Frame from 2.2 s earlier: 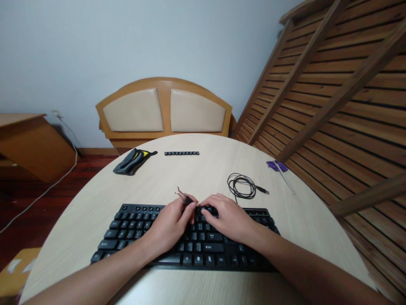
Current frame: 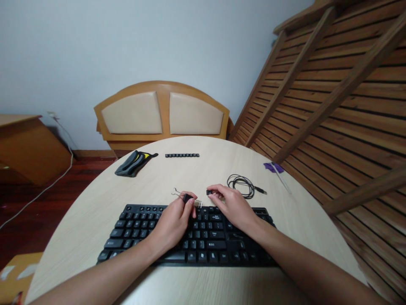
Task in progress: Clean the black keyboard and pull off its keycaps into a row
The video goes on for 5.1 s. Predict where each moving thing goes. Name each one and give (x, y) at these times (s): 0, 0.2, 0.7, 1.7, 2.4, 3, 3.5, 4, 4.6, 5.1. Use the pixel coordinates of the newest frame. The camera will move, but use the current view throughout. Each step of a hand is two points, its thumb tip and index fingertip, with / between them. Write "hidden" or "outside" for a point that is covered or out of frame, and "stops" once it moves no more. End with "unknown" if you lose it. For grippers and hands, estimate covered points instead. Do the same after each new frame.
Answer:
black keycap: (209, 192) (210, 188) (206, 163) (203, 155) stops
left hand: (193, 198)/(196, 202) (193, 199)/(196, 204) (194, 199)/(196, 205) (193, 198)/(197, 205) (194, 198)/(197, 210) (193, 199)/(197, 206) (195, 199)/(197, 206) (194, 200)/(197, 204) (196, 201)/(198, 216) (199, 204)/(202, 216)
right hand: (211, 196)/(207, 192) (212, 191)/(208, 187) (208, 165)/(204, 163) (203, 156)/(201, 155) (202, 156)/(200, 154) (202, 164)/(202, 153) (211, 202)/(208, 194) (213, 214)/(211, 210) (212, 213)/(209, 210) (208, 214)/(206, 212)

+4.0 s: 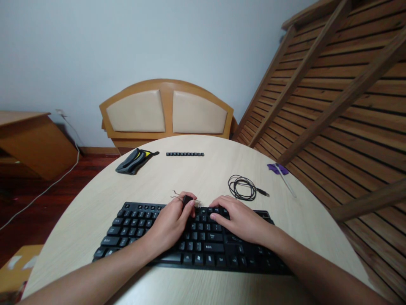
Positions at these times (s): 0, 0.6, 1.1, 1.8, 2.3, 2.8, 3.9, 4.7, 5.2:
left hand: (193, 200)/(196, 204) (194, 201)/(196, 216) (197, 204)/(200, 216) (196, 202)/(196, 214) (193, 201)/(195, 211) (196, 203)/(198, 205) (198, 205)/(201, 211) stops
right hand: (212, 215)/(210, 211) (211, 214)/(208, 210) (207, 215)/(204, 212) (210, 210)/(204, 211) stops

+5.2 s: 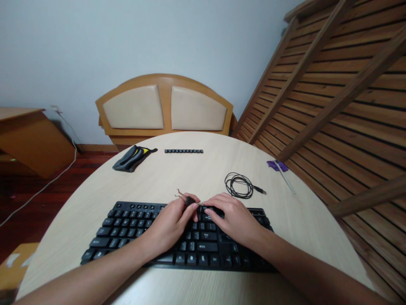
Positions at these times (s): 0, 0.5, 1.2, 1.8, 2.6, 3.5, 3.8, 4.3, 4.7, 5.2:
black keycap: (200, 209) (200, 209) (204, 206) (206, 202) (214, 171) (210, 150) (206, 150) stops
left hand: (196, 203)/(199, 209) (195, 202)/(193, 220) (192, 199)/(197, 203) (194, 197)/(197, 199) stops
right hand: (206, 210)/(200, 207) (206, 211)/(201, 209) (207, 208)/(203, 204) (209, 205)/(204, 202) (215, 173)/(213, 171) (208, 154)/(211, 150) (207, 152)/(205, 150) (207, 152)/(204, 150) (206, 152)/(204, 150) (207, 153)/(206, 148)

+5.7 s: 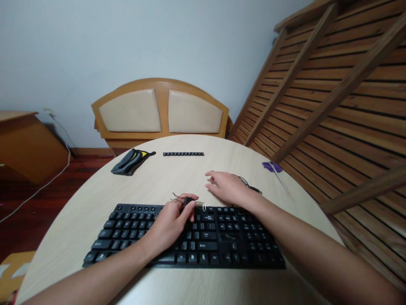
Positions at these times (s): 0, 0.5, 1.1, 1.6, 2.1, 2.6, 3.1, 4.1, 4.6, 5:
black keycap: (200, 208) (200, 208) (200, 208) (200, 208) (200, 208) (205, 208) (208, 207) (211, 151) stops
left hand: (195, 200)/(192, 220) (199, 206)/(202, 202) (194, 201)/(197, 207) (199, 207)/(202, 208) (198, 205)/(201, 203) (194, 201)/(198, 204) (190, 199)/(195, 206) (190, 196)/(196, 206) (189, 196)/(195, 202) (189, 196)/(196, 200)
right hand: (208, 184)/(206, 174) (214, 219)/(207, 209) (210, 216)/(203, 212) (208, 216)/(202, 211) (208, 216)/(201, 211) (208, 214)/(202, 211) (209, 210)/(204, 208) (210, 153)/(208, 152) (209, 152)/(209, 150) (208, 155)/(207, 153)

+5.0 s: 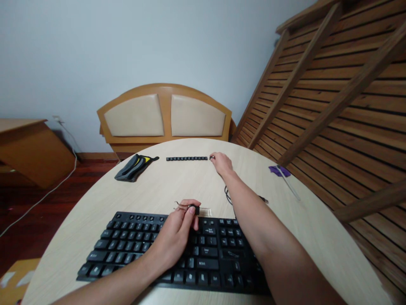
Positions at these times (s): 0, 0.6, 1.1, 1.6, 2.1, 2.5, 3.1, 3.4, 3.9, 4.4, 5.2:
black wire keycap puller: (194, 209) (194, 210) (195, 209) (199, 211) (223, 197) (227, 199) (227, 202) (227, 202) (225, 206) stops
left hand: (193, 206)/(200, 209) (194, 205)/(201, 213) (194, 206)/(200, 207) (199, 212)/(203, 224) (215, 205)/(214, 197) (219, 224)/(214, 217) (221, 224)/(215, 219) (220, 225)/(216, 219) (219, 229)/(214, 223) (220, 230)/(216, 224) (221, 229)/(217, 224)
right hand: (212, 159)/(210, 158) (211, 160)/(209, 157) (213, 161)/(211, 153) (208, 201)/(199, 197) (219, 201)/(219, 197) (222, 204)/(225, 199) (222, 207)/(217, 199) (222, 207)/(218, 199) (219, 212)/(217, 207) (219, 213)/(219, 211) (219, 214)/(217, 213)

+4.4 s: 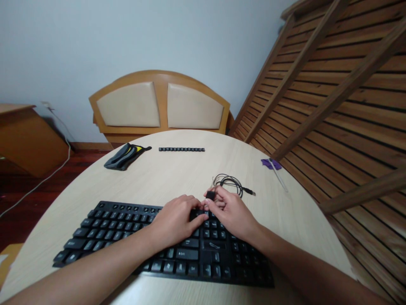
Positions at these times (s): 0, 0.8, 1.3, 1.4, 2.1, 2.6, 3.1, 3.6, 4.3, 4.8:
black wire keycap puller: (211, 196) (212, 195) (210, 196) (210, 195) (211, 195) (210, 195) (212, 196) (213, 197) (217, 192) (219, 188)
right hand: (205, 200)/(205, 199) (206, 201)/(204, 201) (205, 202)/(203, 202) (205, 201)/(203, 201) (205, 202)/(203, 201) (204, 202)/(205, 201) (206, 202)/(209, 206) (207, 202)/(209, 205) (210, 196)/(210, 198) (211, 193)/(212, 194)

